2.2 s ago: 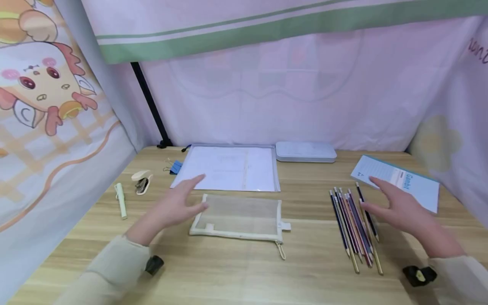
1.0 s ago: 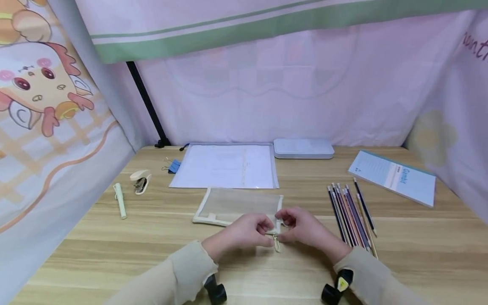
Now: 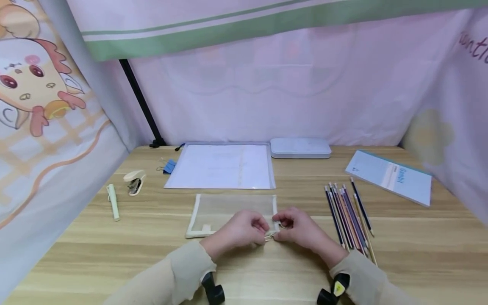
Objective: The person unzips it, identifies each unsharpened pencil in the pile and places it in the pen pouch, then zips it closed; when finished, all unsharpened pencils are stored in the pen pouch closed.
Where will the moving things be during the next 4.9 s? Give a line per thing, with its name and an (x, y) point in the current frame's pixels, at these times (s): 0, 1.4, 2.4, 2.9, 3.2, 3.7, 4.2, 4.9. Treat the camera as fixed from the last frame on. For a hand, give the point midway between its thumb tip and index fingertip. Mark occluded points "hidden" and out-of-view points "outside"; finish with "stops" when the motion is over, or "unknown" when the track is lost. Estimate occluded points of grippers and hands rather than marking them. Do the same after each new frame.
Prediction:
translucent mesh zipper pouch: (233, 214) (236, 216) (234, 216) (230, 227) (229, 230) (236, 228) (241, 230) (255, 227)
beige unsharpened pencil: (365, 230) (365, 230) (365, 230) (365, 230) (370, 229) (369, 231) (349, 215) (278, 217)
left hand: (260, 237) (198, 220) (231, 227) (230, 231) (233, 225) (239, 220) (247, 221) (263, 217)
right hand: (270, 228) (270, 227) (275, 220) (340, 208) (356, 219) (358, 220) (342, 202) (275, 209)

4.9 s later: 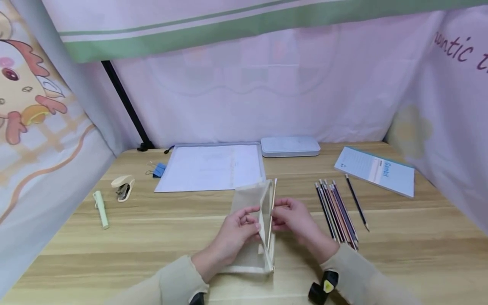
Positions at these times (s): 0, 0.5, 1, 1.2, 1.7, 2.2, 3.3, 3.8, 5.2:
pink unsharpened pencil: hidden hidden (345, 219) (345, 219) (348, 221) (346, 222) (345, 216) (290, 210) (239, 207)
green sharpened pencil: hidden hidden hidden hidden hidden (356, 213) (360, 215) (354, 200) (354, 200)
blue sharpened pencil: hidden hidden hidden hidden hidden (347, 193) (350, 195) (358, 200) (358, 200)
left hand: (257, 216) (253, 213) (248, 211) (248, 210) (248, 211) (248, 211) (250, 213) (255, 214) (255, 215)
right hand: (268, 208) (280, 205) (335, 201) (336, 209) (337, 212) (336, 212) (337, 204) (288, 198) (332, 209)

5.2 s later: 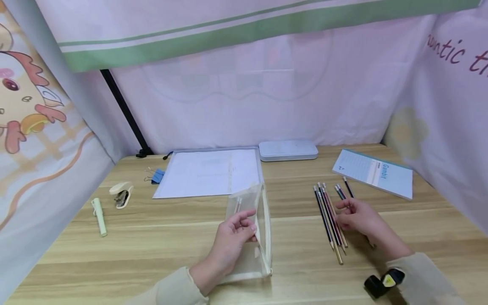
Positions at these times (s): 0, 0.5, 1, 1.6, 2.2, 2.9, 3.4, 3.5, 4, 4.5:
yellow unsharpened pencil: (335, 215) (335, 214) (337, 217) (339, 218) (328, 213) (271, 223) (268, 219) (267, 220) hidden hidden
right hand: (331, 212) (331, 216) (330, 217) (333, 215) (323, 210) (269, 218) (265, 224) (265, 226) (300, 214) (320, 214)

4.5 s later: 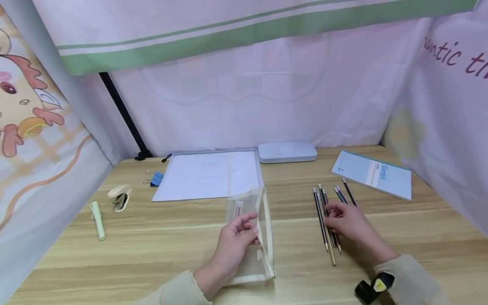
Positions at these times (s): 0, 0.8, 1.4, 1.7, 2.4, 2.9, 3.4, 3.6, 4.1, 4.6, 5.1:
black unsharpened pencil: (327, 215) (329, 213) (332, 208) (312, 206) (265, 217) hidden hidden hidden hidden hidden hidden
yellow unsharpened pencil: (326, 229) (326, 229) (326, 229) (326, 229) (326, 229) (326, 229) (326, 229) (322, 225) (324, 223) (331, 226) (292, 221)
red sharpened pencil: (332, 224) (339, 227) hidden hidden (352, 224) stops
right hand: (320, 216) (323, 213) (327, 206) (309, 207) (262, 232) (278, 224) (316, 215) (319, 219) (318, 216) (324, 214) (291, 210)

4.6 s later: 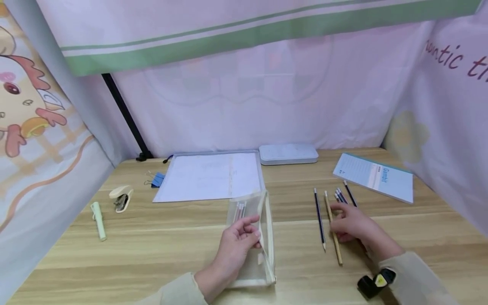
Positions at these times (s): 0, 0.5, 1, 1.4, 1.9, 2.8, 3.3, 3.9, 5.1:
translucent mesh zipper pouch: (250, 239) (253, 241) (258, 239) (259, 234) (261, 234) (264, 233) (271, 229) (280, 227) (274, 219)
pink unsharpened pencil: hidden hidden hidden hidden hidden (250, 228) (257, 229) (265, 230) hidden
yellow unsharpened pencil: (333, 228) (294, 222) hidden hidden hidden hidden hidden hidden hidden
left hand: (256, 224) (262, 227) (267, 224) (263, 214) (265, 212) (273, 262) (279, 261) (279, 262) (232, 231)
right hand: (326, 216) (292, 212) (267, 227) (279, 227) (280, 260) (276, 266) (276, 253) (276, 251) (318, 218)

